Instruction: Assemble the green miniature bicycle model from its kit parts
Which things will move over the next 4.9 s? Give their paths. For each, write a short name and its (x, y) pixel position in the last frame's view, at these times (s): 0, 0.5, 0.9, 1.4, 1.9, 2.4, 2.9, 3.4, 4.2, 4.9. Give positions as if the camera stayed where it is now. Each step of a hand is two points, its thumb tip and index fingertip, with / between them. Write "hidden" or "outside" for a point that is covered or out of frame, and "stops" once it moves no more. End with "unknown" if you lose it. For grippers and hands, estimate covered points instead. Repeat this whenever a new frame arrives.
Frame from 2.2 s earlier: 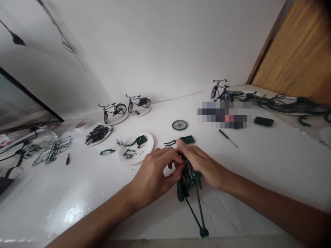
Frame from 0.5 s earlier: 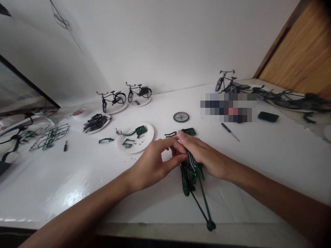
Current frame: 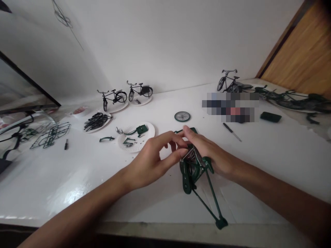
green miniature bicycle frame with rear wheel: (196, 172) (202, 151) (191, 145) (168, 126) (168, 128) (167, 135) (175, 132) (177, 142) (178, 141) (176, 145)
left hand: (185, 151)/(189, 149) (187, 162)/(194, 139) (180, 152)/(189, 139) (174, 135)/(173, 139) (173, 138)/(171, 139) (173, 139)/(170, 131) (149, 134)/(152, 106) (172, 145)/(180, 138) (176, 156)/(179, 148) (176, 151)/(181, 145)
right hand: (185, 126)/(174, 144) (201, 111)/(187, 127) (197, 114)/(182, 131) (183, 127)/(175, 132) (179, 135)/(178, 136) (182, 141)/(176, 133) (187, 140)/(185, 133) (185, 145)/(181, 138) (187, 148)/(182, 141) (184, 149)/(181, 142)

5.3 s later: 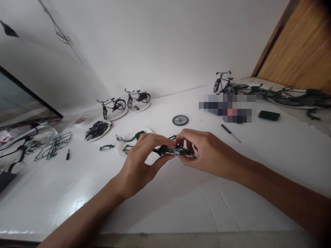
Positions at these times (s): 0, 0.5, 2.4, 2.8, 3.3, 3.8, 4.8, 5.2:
green miniature bicycle frame with rear wheel: (170, 150) (170, 150) hidden (171, 134) (176, 127) (174, 136) (174, 135) (173, 137)
left hand: (173, 156)/(174, 146) (172, 157)/(173, 142) (132, 149)/(134, 149) (134, 146)/(135, 151) (165, 139)/(168, 140) (167, 145)/(168, 142) (167, 145)/(164, 139) (168, 147)/(165, 131)

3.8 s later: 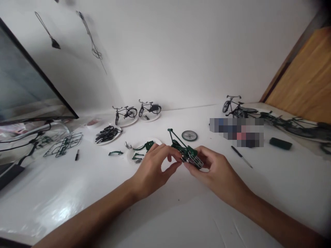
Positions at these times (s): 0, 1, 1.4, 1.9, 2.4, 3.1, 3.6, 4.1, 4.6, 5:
left hand: (181, 161)/(182, 159) (181, 161)/(180, 155) (182, 164)/(183, 149) (183, 165)/(185, 154) (182, 165)/(188, 155) (180, 164)/(184, 166) (180, 164)/(182, 168) (180, 167)/(181, 162) stops
right hand: (186, 161)/(192, 162) (185, 163)/(190, 165) (183, 163)/(185, 167) (184, 167)/(184, 170) (184, 167)/(184, 169) (185, 165)/(186, 167) (185, 164)/(187, 166) (185, 168)/(187, 167) (186, 168)/(191, 168) (186, 169)/(190, 168)

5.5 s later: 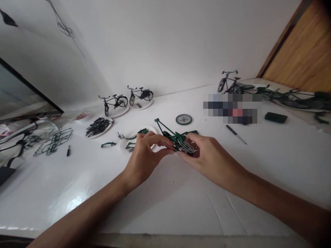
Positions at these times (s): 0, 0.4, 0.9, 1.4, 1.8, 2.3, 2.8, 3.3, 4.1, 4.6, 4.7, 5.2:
green miniature bicycle frame with rear wheel: (177, 140) (178, 138) (178, 139) (178, 139) (179, 138) (198, 114) (198, 113) (191, 129) (183, 132) (180, 138) stops
left hand: (175, 150)/(174, 146) (174, 148)/(174, 146) (173, 146)/(173, 145) (173, 144)/(175, 145) (176, 147)/(179, 147) (181, 161)/(187, 159) (192, 156)/(194, 157) (179, 165)/(187, 168) (168, 139)/(169, 135) (165, 136)/(167, 133) (169, 139)/(169, 135) (176, 147)/(174, 141)
right hand: (179, 151)/(184, 150) (175, 150)/(178, 152) (174, 151)/(178, 153) (175, 148)/(179, 152) (175, 145)/(179, 151) (192, 124)/(199, 129) (195, 123)/(201, 128) (187, 137)/(192, 141) (181, 142)/(188, 146) (181, 142)/(191, 147) (180, 142)/(190, 147) (179, 147)/(185, 148)

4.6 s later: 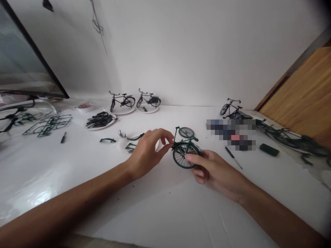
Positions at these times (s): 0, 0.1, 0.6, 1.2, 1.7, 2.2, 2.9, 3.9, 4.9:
left hand: (171, 145)/(173, 142) (174, 149)/(176, 145) (180, 157)/(179, 152) (178, 157)/(178, 156) (178, 159)/(179, 158) (181, 159)/(184, 153) (179, 161)/(188, 148) (169, 156)/(186, 143) (172, 161)/(187, 148)
right hand: (185, 154)/(194, 160) (185, 154)/(193, 160) (182, 158)/(186, 161) (182, 160)/(189, 162) (180, 163)/(184, 165) (182, 160)/(184, 164) (180, 162)/(181, 164) (184, 159)/(185, 161) (183, 160)/(184, 163)

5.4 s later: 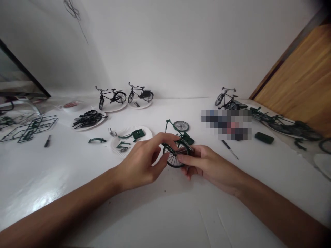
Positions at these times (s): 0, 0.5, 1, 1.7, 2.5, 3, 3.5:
green miniature bicycle frame with rear wheel: (177, 147) (173, 150) (174, 153) (176, 145) (178, 163) (179, 166) (176, 172)
small black-handled screwdriver: (230, 149) (230, 149) (230, 149) (230, 149) (230, 149) (197, 140) (169, 159)
left hand: (167, 158)/(179, 145) (174, 159)/(180, 153) (174, 160)/(183, 155) (157, 143)/(163, 133) (165, 165)/(166, 163) (167, 171)/(171, 163) (169, 171)/(171, 164)
right hand: (177, 156)/(178, 160) (174, 162)/(174, 163) (176, 167)/(179, 170) (178, 154)/(183, 159) (219, 142)/(223, 140) (199, 142)/(196, 127) (176, 160)/(168, 152)

